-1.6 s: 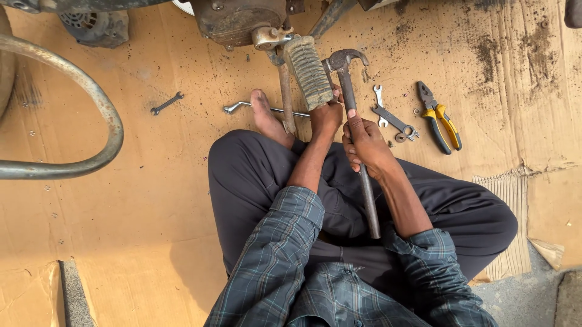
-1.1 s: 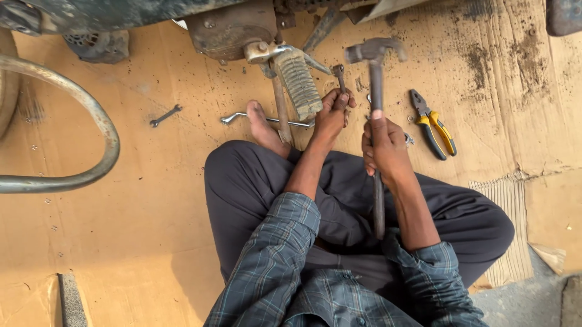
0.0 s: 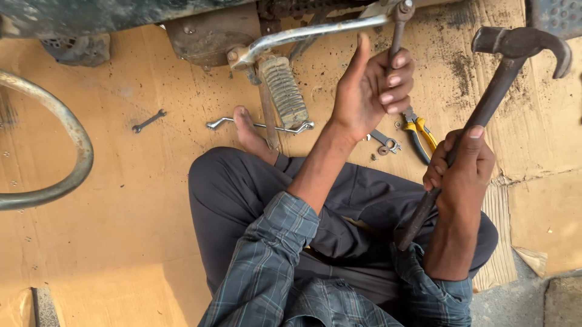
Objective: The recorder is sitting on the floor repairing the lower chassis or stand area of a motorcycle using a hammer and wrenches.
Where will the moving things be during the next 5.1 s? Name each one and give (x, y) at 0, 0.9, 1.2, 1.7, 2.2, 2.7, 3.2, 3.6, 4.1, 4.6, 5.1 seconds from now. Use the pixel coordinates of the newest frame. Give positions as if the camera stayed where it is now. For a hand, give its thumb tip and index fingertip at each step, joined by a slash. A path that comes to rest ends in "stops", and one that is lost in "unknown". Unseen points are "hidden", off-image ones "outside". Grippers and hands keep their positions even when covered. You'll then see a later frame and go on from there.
claw hammer: (475, 123) (394, 106) (438, 130) (513, 173) (391, 104) (423, 93) (404, 92) (409, 87) (415, 87) (413, 96) (414, 101)
chrome kick-start lever: (327, 29) (301, 23) (318, 20) (301, 20) (310, 10) (325, 6) (315, 10) (323, 16) (330, 15) (321, 22) (323, 29)
left hand: (360, 34)/(393, 66) (397, 32)/(399, 65) (400, 17)/(416, 31) (405, 16)/(417, 23) (412, 31)/(421, 48) (419, 32)/(437, 35) (425, 26)/(436, 46) (426, 37)/(436, 45) (418, 43)/(428, 52) (418, 53)/(426, 53) (436, 41)/(447, 57)
right hand: (485, 127)/(448, 147) (381, 99)/(394, 123) (426, 132)/(417, 152) (522, 183)/(478, 196) (389, 89)/(386, 116) (397, 78)/(411, 104) (386, 79)/(405, 94) (391, 88)/(411, 109) (397, 79)/(414, 100) (400, 97)/(411, 130) (404, 99)/(407, 125)

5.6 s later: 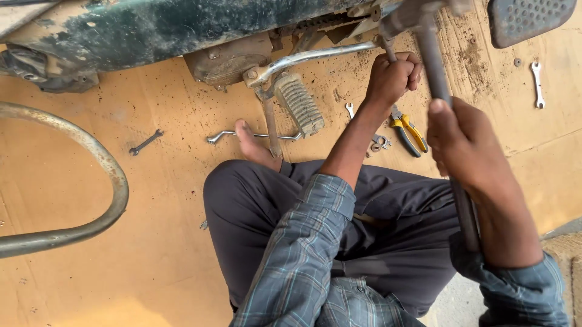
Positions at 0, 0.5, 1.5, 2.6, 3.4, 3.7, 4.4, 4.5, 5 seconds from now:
claw hammer: (442, 104) (479, 94) (472, 100) (386, 116) (505, 115) (440, 110) (468, 135) (466, 124) (480, 113)
chrome kick-start lever: (326, 53) (325, 50) (321, 59) (318, 62) (314, 65) (312, 63) (305, 65) (307, 58) (333, 43)
left hand: (411, 72)/(413, 78) (410, 70)/(410, 78) (398, 80)/(398, 91) (397, 83)/(393, 94) (387, 84)/(382, 97) (386, 83)/(382, 96) (379, 85)/(381, 97) (388, 83)/(392, 87) (371, 55)/(371, 78)
right hand: (434, 99)/(433, 127) (470, 99)/(458, 125) (453, 108)/(440, 133) (392, 109)/(387, 128) (491, 124)/(464, 143) (435, 119)/(425, 143) (458, 123)/(454, 138) (456, 110)/(453, 120) (473, 118)/(499, 114)

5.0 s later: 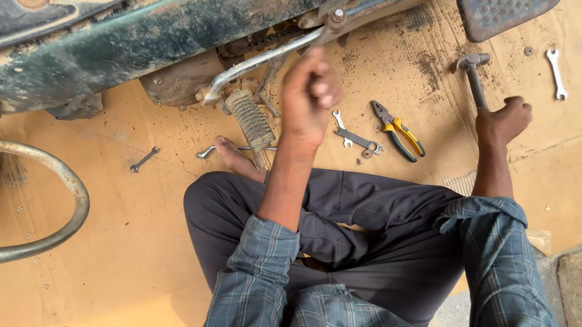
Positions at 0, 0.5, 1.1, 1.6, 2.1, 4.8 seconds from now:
claw hammer: (481, 104) (473, 120) stops
chrome kick-start lever: (273, 54) (269, 62) (227, 74) stops
rusty round washer: (366, 153) (366, 153) (366, 153) (351, 153) (334, 153) hidden
left hand: (314, 60)/(317, 80) (322, 103)/(289, 70) (308, 156)/(312, 134) (320, 161)/(321, 150) (336, 158)/(335, 148) (322, 149)/(324, 150)
right hand: (476, 110)/(503, 104) (370, 124)/(380, 115) (354, 130)/(362, 124) (363, 149)/(364, 150) (342, 161)/(340, 160) unknown

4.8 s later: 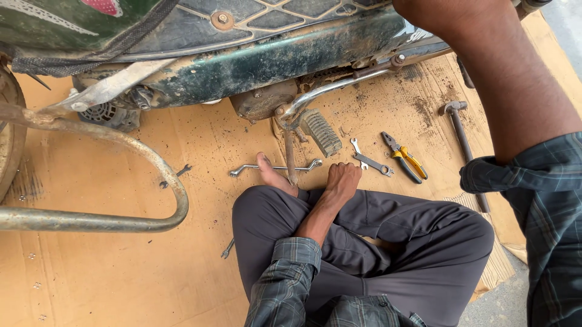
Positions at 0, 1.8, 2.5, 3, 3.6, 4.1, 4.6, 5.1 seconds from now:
small metal nut: hidden hidden (423, 181) (421, 204) (419, 228) (420, 193) hidden hidden
left hand: (352, 175)/(353, 177) (357, 174)/(356, 171) (363, 166)/(362, 161) (351, 170)/(352, 166) (361, 172)/(363, 167) (353, 175)/(355, 169) (324, 217)/(326, 209) outside/(201, 324)

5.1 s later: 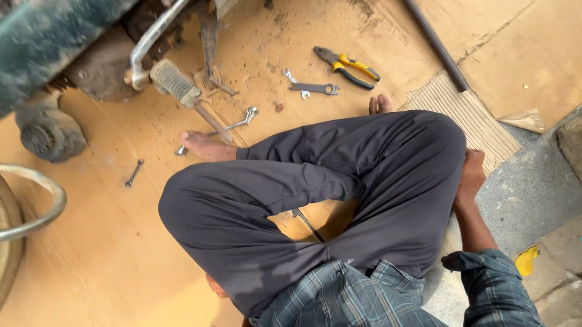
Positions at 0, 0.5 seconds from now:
left hand: (215, 295)/(202, 294) (255, 268)/(226, 270)
right hand: (454, 154)/(463, 153) (480, 171)/(492, 171)

